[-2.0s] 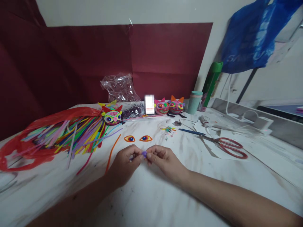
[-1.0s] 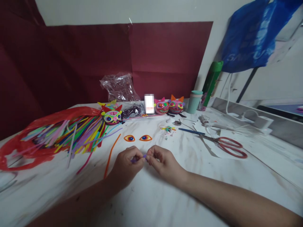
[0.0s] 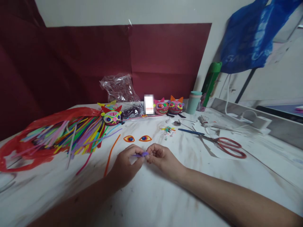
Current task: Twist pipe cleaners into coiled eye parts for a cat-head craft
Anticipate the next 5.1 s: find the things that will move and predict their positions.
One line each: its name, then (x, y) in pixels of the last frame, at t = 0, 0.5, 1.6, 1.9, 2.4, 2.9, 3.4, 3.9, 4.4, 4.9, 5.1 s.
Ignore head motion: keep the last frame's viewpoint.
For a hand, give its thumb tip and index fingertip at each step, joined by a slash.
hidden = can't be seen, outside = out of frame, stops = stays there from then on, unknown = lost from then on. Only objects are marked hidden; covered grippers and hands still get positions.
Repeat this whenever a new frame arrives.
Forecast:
purple pipe cleaner: (144, 154) (143, 153) (142, 153) (143, 156) (143, 156) (143, 155) (143, 155) (143, 159) (143, 161) (142, 163) (144, 153)
left hand: (142, 156)/(144, 157) (143, 154)/(144, 157) (142, 152)/(141, 155) (144, 155)/(142, 157) (140, 152)/(140, 153) (140, 154)/(140, 154) (139, 150)/(138, 150) (138, 149)/(139, 149) (137, 150)/(140, 148) (142, 157)/(142, 153) (145, 157)/(144, 154)
right hand: (145, 156)/(148, 156) (146, 153)/(146, 155) (146, 153)/(148, 157) (145, 154)/(147, 157) (144, 154)/(147, 157) (143, 157)/(146, 161) (147, 162)/(147, 162) (146, 167)/(147, 167) (147, 169)/(147, 169) (145, 159)/(145, 161) (144, 155)/(146, 158)

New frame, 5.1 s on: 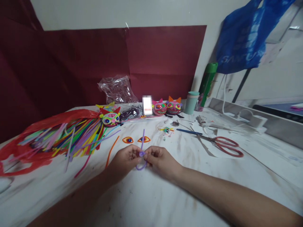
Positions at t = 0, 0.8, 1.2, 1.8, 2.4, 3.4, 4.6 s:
left hand: (143, 158)/(142, 155) (142, 162)/(143, 160) (143, 163)/(142, 166) (141, 159)/(139, 166) (138, 161)/(139, 166) (121, 154)/(119, 157) (140, 159)/(142, 161)
right hand: (142, 156)/(144, 159) (143, 155)/(145, 159) (144, 153)/(145, 155) (142, 156)/(143, 158) (142, 158)/(145, 160) (153, 138)/(155, 142) (144, 156)/(147, 160)

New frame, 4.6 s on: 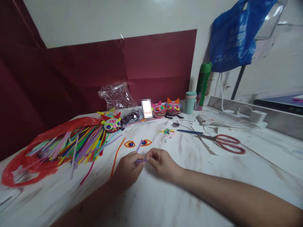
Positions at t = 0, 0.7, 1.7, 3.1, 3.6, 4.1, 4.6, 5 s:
right hand: (145, 159)/(148, 163) (146, 158)/(148, 163) (145, 155)/(147, 160) (149, 161)/(148, 166) (150, 166)/(147, 169) (144, 157)/(146, 161) (150, 163)/(148, 168) (143, 160)/(143, 161)

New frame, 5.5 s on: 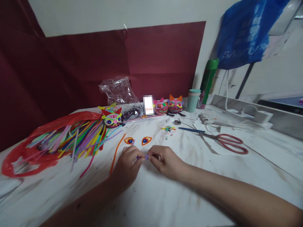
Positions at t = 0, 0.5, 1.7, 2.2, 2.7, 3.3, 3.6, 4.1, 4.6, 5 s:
orange and blue coiled eye: (130, 141) (130, 141) (130, 141) (130, 141) (130, 141) (119, 144) stops
right hand: (150, 158)/(148, 162) (144, 157)/(147, 161) (145, 155)/(149, 161) (144, 159)/(147, 162) (146, 157)/(148, 162) (144, 159)/(147, 162) (144, 155)/(147, 161) (149, 160)/(149, 163) (143, 155)/(147, 160) (149, 162)/(148, 166)

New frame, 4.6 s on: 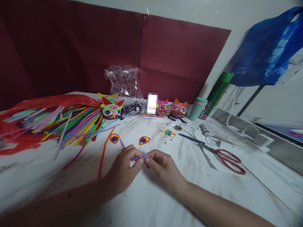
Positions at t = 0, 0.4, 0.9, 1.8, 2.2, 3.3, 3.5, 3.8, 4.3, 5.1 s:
purple pipe cleaner: (141, 157) (141, 163) (141, 159) (140, 159) (143, 157) (144, 157) (143, 162) (143, 156) (144, 158) (142, 160)
right hand: (145, 158)/(147, 164) (148, 165)/(146, 170) (145, 158)/(150, 165) (145, 163)/(147, 169) (147, 158)/(149, 164) (148, 158)/(150, 165) (150, 165)/(148, 170) (146, 161)/(149, 166) (149, 158)/(150, 165) (149, 160)/(149, 166)

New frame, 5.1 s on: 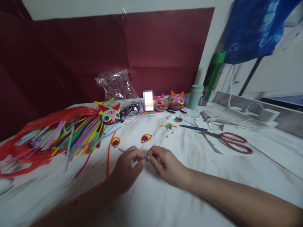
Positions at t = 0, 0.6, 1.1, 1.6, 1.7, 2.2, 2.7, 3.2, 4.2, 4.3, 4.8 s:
purple pipe cleaner: (143, 158) (142, 156) (143, 165) (142, 157) (142, 157) (144, 162) (142, 157) (142, 161) (143, 164) (143, 162) (145, 154)
right hand: (148, 157)/(149, 162) (147, 154)/(150, 161) (150, 165)/(150, 169) (148, 157)/(149, 162) (149, 157)/(149, 161) (151, 163)/(149, 167) (148, 157)/(148, 163) (149, 162)/(149, 167) (152, 165)/(150, 169) (149, 162)/(151, 167) (146, 153)/(151, 159)

